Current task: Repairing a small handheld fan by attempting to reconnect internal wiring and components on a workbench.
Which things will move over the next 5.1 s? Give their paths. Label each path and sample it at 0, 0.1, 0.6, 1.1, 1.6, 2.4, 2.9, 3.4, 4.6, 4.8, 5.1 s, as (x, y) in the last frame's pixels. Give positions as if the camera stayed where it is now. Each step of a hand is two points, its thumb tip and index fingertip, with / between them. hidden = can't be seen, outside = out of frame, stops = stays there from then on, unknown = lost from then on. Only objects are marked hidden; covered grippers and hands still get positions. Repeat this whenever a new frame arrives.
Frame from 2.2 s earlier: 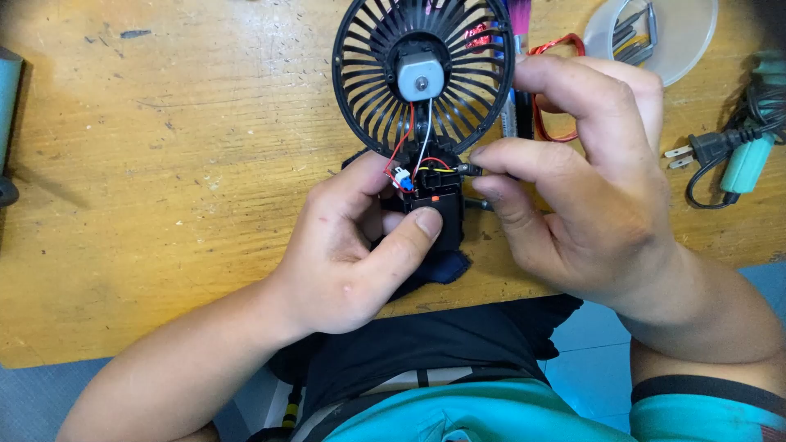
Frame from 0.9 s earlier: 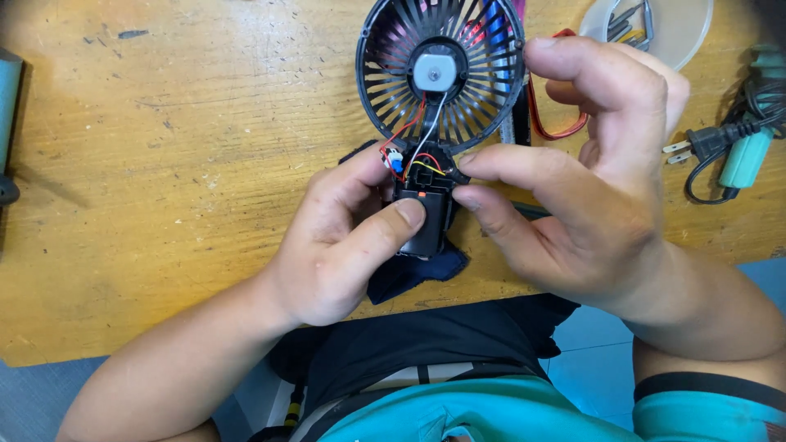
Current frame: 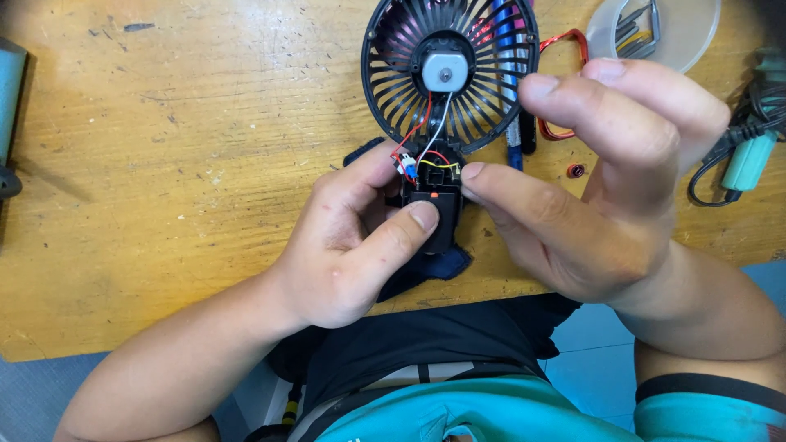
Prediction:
small black handheld fan with exposed wiring: (441, 118) (444, 120) (448, 123) (454, 125) (463, 126) (465, 138) (469, 149) (469, 156) (471, 146) (475, 149) (474, 167)
left hand: (426, 207)/(452, 174) (430, 208)/(447, 187) (431, 213)/(450, 187) (427, 212)/(448, 181) (429, 209)/(462, 194) (428, 206)/(453, 210) (430, 213)/(468, 205) (427, 214)/(464, 218) (420, 208)/(459, 211) (429, 214)/(462, 218) (403, 200)/(441, 219)
right hand: (507, 183)/(468, 177) (504, 196)/(465, 180) (482, 212)/(462, 182) (481, 205)/(465, 178) (481, 193)/(453, 184) (474, 180)/(450, 181) (494, 192)/(453, 186) (495, 208)/(456, 200) (484, 217)/(459, 205) (511, 195)/(468, 199) (507, 216)/(457, 207)

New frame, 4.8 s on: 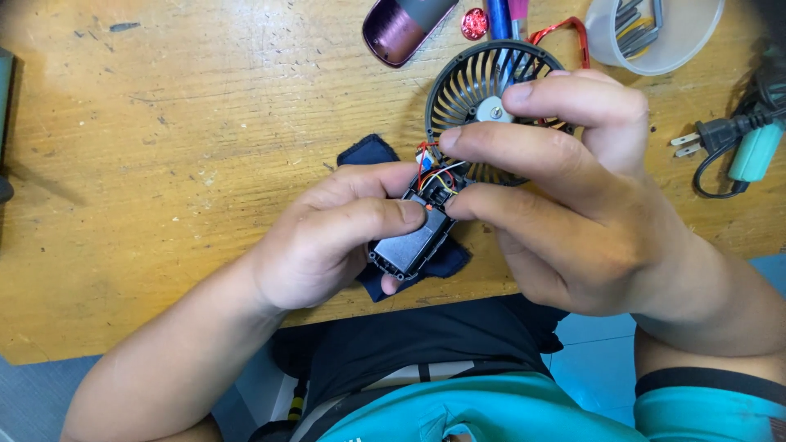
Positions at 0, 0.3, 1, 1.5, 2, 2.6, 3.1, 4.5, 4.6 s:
small black handheld fan with exposed wiring: (467, 146) (467, 164) (454, 122) (456, 128) (450, 125) (447, 123) (451, 127) (455, 134) (456, 136)
left hand: (421, 214)/(457, 216) (395, 199)/(436, 218) (446, 216)/(460, 168) (456, 224)/(449, 173) (453, 220)/(439, 191) (452, 220)/(440, 179) (453, 224)/(450, 177) stops
right hand: (504, 194)/(461, 198) (500, 216)/(449, 207) (486, 191)/(491, 148) (445, 211)/(466, 179) (452, 201)/(484, 199) (479, 166)/(481, 166) (480, 215)/(453, 184) (464, 210)/(461, 185) (472, 217)/(464, 195)

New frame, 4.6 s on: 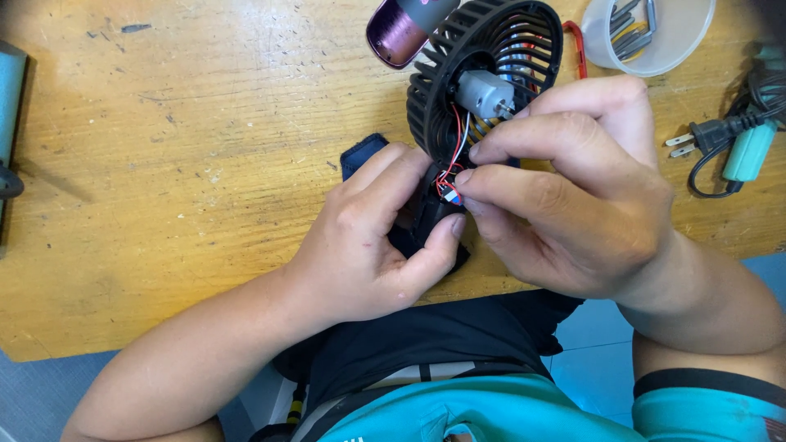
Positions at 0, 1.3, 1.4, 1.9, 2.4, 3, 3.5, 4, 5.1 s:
left hand: (456, 218)/(450, 172) (450, 209)/(442, 169) (448, 209)/(439, 175) (450, 207)/(441, 171) (445, 201)/(440, 156) (443, 202)/(435, 175) (450, 205)/(443, 167) (429, 184)/(451, 158) (430, 187)/(441, 178)
right hand: (474, 203)/(465, 184) (460, 192)/(462, 178) (466, 190)/(458, 180) (460, 200)/(470, 177) (460, 193)/(471, 159) (484, 152)/(495, 145) (476, 182)/(470, 152) (466, 186)/(468, 163) (499, 160)/(503, 128)

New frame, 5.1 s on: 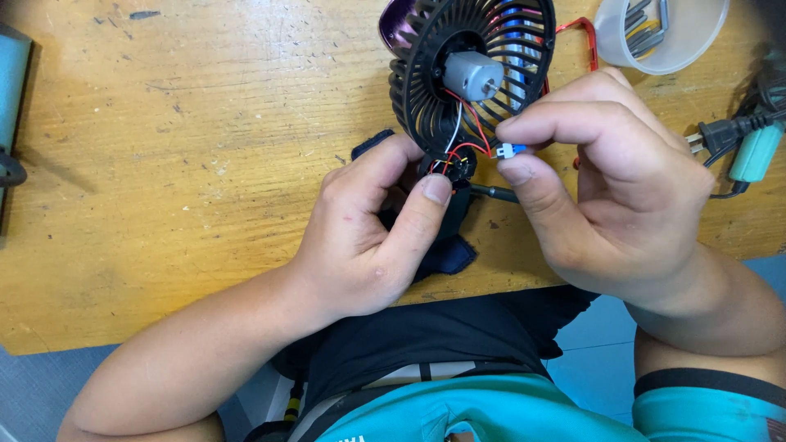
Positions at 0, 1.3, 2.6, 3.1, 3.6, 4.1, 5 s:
left hand: (440, 182)/(450, 173) (435, 185)/(455, 152) (438, 187)/(457, 157) (437, 186)/(454, 166) (445, 199)/(457, 154) (445, 201)/(455, 156) (443, 200)/(452, 150)
right hand: (510, 156)/(514, 124) (482, 183)/(475, 155) (474, 184)/(466, 164) (481, 183)/(476, 170) (496, 185)/(488, 169) (506, 177)/(524, 166) (510, 171)/(518, 129)

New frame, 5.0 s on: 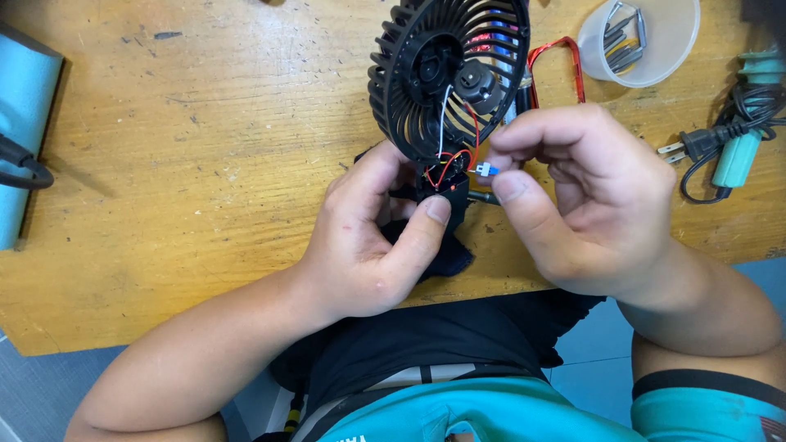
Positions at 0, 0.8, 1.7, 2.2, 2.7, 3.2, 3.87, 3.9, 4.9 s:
small black handheld fan with exposed wiring: (442, 119) (443, 118) (449, 125) (451, 123) (451, 124) (450, 124) (455, 123) stops
left hand: (439, 202)/(447, 156) (440, 200)/(446, 159) (444, 202)/(448, 178) (445, 199)/(452, 165) (441, 185)/(455, 174) (426, 179)/(459, 158) (434, 181)/(445, 178) stops
right hand: (501, 174)/(508, 137) (493, 170)/(503, 151) (475, 197)/(500, 180) (467, 180)/(486, 179) (479, 189)/(470, 185) (481, 198)/(461, 183) (478, 190)/(468, 185) (478, 190)/(466, 184) (471, 186)/(475, 177)

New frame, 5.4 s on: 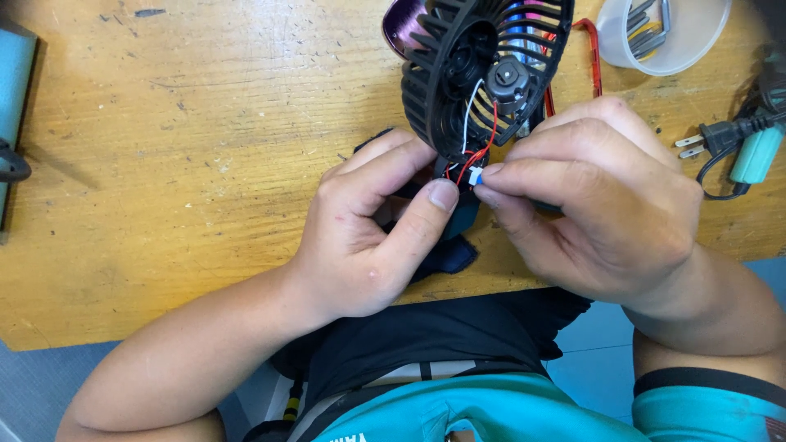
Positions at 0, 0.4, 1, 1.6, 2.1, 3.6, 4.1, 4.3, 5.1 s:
left hand: (448, 186)/(463, 161) (451, 187)/(465, 145) (443, 184)/(467, 165) (442, 188)/(464, 174) (442, 191)/(469, 166) (459, 201)/(461, 153) (461, 200)/(461, 143) (453, 194)/(462, 150) (454, 191)/(461, 153)
right hand: (481, 179)/(488, 175) (488, 181)/(494, 176) (505, 191)/(507, 188) (494, 187)/(510, 189) (499, 189)/(509, 188) (525, 218)/(519, 199) (517, 213)/(507, 191) (500, 184)/(521, 177) (514, 192)/(528, 186)

